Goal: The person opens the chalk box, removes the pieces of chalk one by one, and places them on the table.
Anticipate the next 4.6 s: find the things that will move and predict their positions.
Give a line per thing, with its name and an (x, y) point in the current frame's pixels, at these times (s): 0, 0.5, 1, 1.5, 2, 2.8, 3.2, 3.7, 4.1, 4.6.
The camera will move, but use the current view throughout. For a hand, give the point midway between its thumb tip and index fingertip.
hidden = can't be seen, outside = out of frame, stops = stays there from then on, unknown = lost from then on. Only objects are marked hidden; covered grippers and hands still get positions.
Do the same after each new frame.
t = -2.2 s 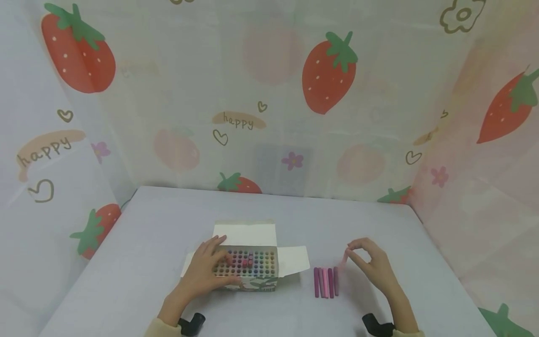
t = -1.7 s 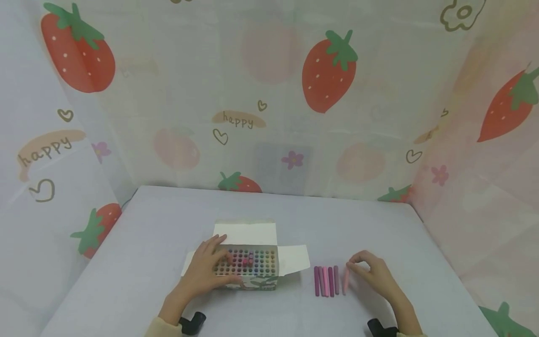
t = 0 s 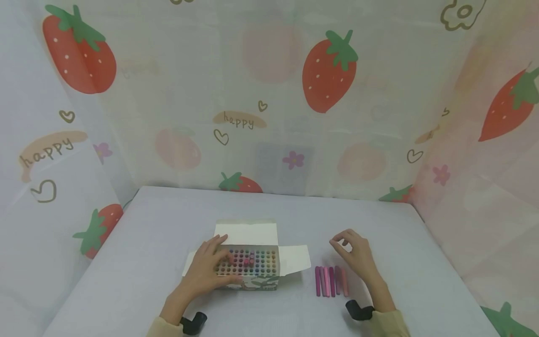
magenta chalk stick: (247, 262) (247, 262) (247, 262) (247, 262) (247, 262) (247, 262) (247, 260) (249, 257) (252, 252) (267, 243)
right hand: (325, 237) (307, 233) (285, 233) (263, 242) (246, 255) (244, 256) (244, 252) (247, 246) (253, 240) (267, 232)

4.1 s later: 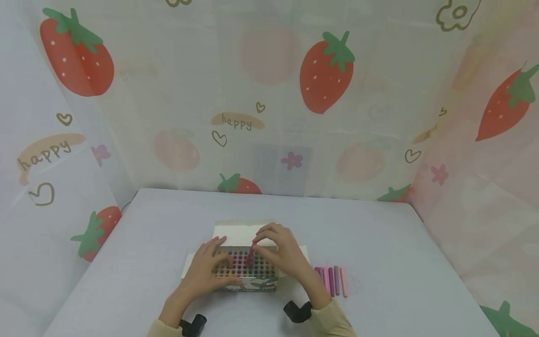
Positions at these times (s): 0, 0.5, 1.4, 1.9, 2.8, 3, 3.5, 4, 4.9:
magenta chalk stick: (251, 253) (265, 244) (296, 237) (315, 237) (346, 248) (349, 255) (356, 269) (355, 280) (350, 281)
right hand: (252, 241) (266, 233) (295, 225) (314, 225) (342, 236) (346, 241) (352, 252) (347, 259) (339, 259)

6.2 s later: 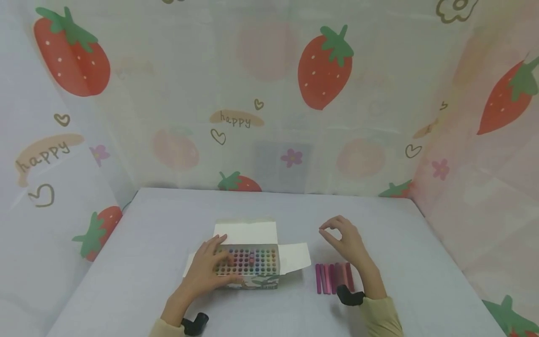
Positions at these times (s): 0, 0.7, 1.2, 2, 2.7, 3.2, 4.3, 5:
purple chalk stick: (252, 255) (252, 255) (252, 255) (252, 254) (252, 251) (254, 247) (288, 238) (318, 234)
right hand: (314, 227) (281, 228) (259, 239) (250, 245) (251, 241) (255, 235) (287, 226) (318, 223)

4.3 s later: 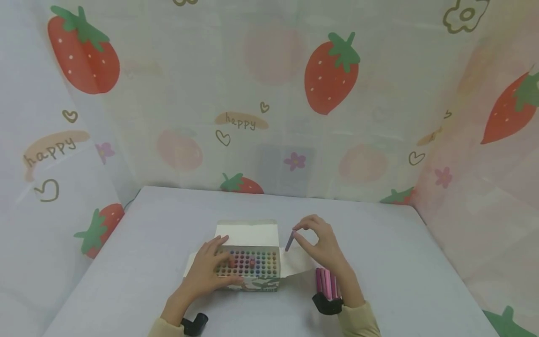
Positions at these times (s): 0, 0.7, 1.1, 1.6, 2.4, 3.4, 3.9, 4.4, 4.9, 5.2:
purple chalk stick: (291, 241) (321, 238) (332, 244) (345, 254) (362, 279) (358, 282) stops
right hand: (290, 228) (320, 227) (330, 232) (343, 242) (356, 260) (348, 262) (347, 263) (343, 251) (331, 240) (321, 235)

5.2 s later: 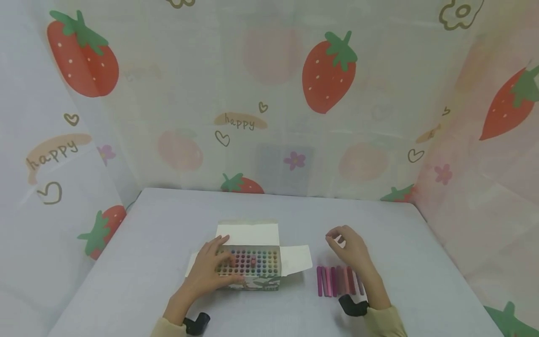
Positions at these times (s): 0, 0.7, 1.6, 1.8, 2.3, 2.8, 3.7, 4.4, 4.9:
purple chalk stick: (253, 259) (253, 259) (253, 259) (253, 259) (254, 258) (254, 255) (273, 241) (300, 236) (312, 237)
right hand: (321, 233) (292, 233) (258, 247) (255, 249) (252, 251) (253, 244) (274, 230) (298, 226) (311, 225)

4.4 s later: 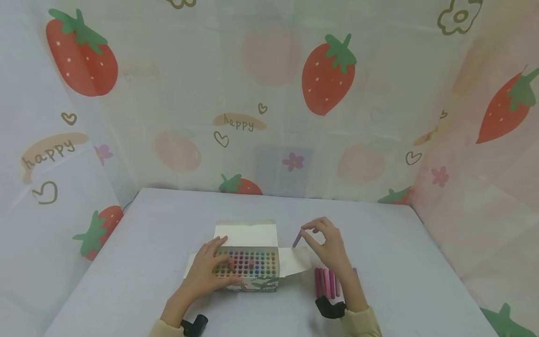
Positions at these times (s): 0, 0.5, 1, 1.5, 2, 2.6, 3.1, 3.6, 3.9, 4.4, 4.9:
purple chalk stick: (298, 238) (310, 238) (327, 241) (343, 247) (358, 262) (367, 278) (364, 281) stops
right hand: (297, 227) (310, 226) (325, 230) (340, 236) (353, 248) (360, 259) (355, 258) (352, 262) (351, 261) (347, 249) (330, 239)

